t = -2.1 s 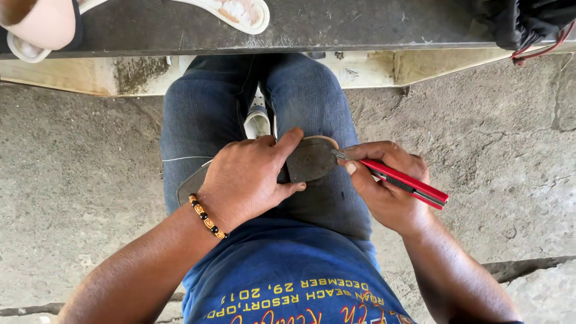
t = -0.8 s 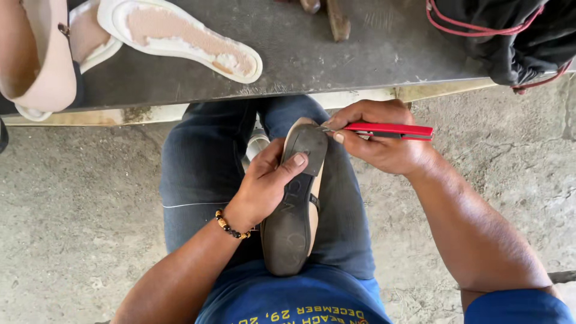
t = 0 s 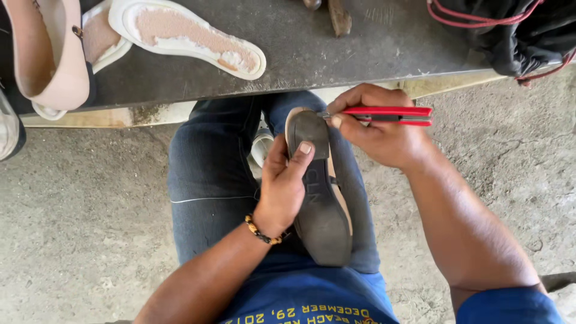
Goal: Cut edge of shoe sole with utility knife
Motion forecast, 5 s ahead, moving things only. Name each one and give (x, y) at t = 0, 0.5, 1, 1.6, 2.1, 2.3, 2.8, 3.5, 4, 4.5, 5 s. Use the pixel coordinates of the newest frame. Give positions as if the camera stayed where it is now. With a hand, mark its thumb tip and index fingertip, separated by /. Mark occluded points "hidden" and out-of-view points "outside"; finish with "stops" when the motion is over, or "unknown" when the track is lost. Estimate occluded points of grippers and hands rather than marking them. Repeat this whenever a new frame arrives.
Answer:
beige flat shoe with black sole: (319, 187) (318, 189) (319, 189) (319, 190) (319, 191) (317, 190) (329, 194) (274, 165) (287, 159) stops
red utility knife: (380, 115) (378, 137) (380, 148) (380, 171) (380, 187) (396, 187) (422, 176) (375, 226) (374, 226) (368, 227) (373, 237)
left hand: (308, 142)/(311, 139) (309, 146)/(309, 139) (307, 147)/(307, 139) (307, 146)/(308, 140) (307, 147)/(307, 143) (303, 147)/(305, 142) (295, 223)/(315, 201) (302, 201)/(304, 195) (312, 213)/(312, 208) stops
right hand: (336, 114)/(334, 108) (339, 124)/(337, 116) (341, 130)/(339, 122) (343, 149)/(341, 141) (344, 168)/(341, 159) (351, 168)/(348, 161) (392, 158)/(390, 153) (329, 217)/(326, 204) (329, 209)/(330, 198) (329, 208)/(328, 202) (334, 219)/(337, 216)

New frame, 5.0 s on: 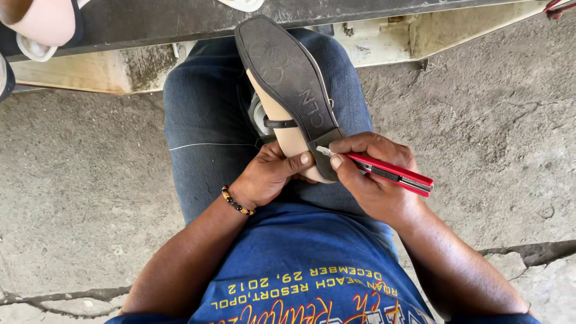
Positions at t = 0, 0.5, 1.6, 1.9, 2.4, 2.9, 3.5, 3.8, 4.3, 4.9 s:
beige flat shoe with black sole: (287, 99) (289, 99) (330, 104) (328, 102) (328, 105) (321, 95) stops
red utility knife: (379, 169) (384, 176) (388, 128) (373, 125) (380, 125) (399, 153) (396, 176) (393, 175) (393, 187) (396, 197)
left hand: (316, 156)/(314, 154) (314, 156)/(314, 151) (308, 160)/(312, 144) (313, 166)/(293, 167) (286, 146)/(285, 129) (320, 167)/(318, 148) (320, 166)/(320, 152) stops
right hand: (337, 153)/(340, 149) (341, 161)/(342, 156) (355, 123)/(347, 111) (338, 111)/(332, 101) (344, 113)/(337, 102) (347, 139)/(344, 130) (354, 155)/(355, 145) (352, 153)/(353, 145) (354, 167)/(354, 160) (352, 178)/(355, 176)

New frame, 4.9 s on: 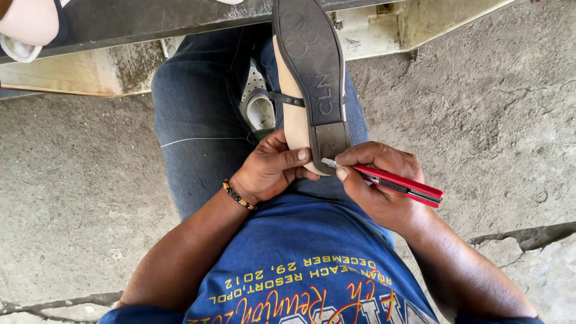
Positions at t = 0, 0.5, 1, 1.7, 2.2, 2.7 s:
beige flat shoe with black sole: (311, 83) (313, 85) (328, 99) (329, 133) (347, 105) (348, 105)
red utility knife: (386, 181) (385, 184) (422, 167) (368, 123) (379, 157) (373, 161)
left hand: (309, 156)/(309, 143) (307, 152)/(310, 140) (298, 155)/(308, 141) (295, 163)/(295, 120) (298, 147)/(301, 110) (298, 147)/(302, 113)
right hand: (343, 165)/(345, 162) (339, 170)/(344, 167) (366, 166)/(365, 155) (326, 106)/(327, 95) (329, 144)/(328, 133) (329, 143)/(328, 137)

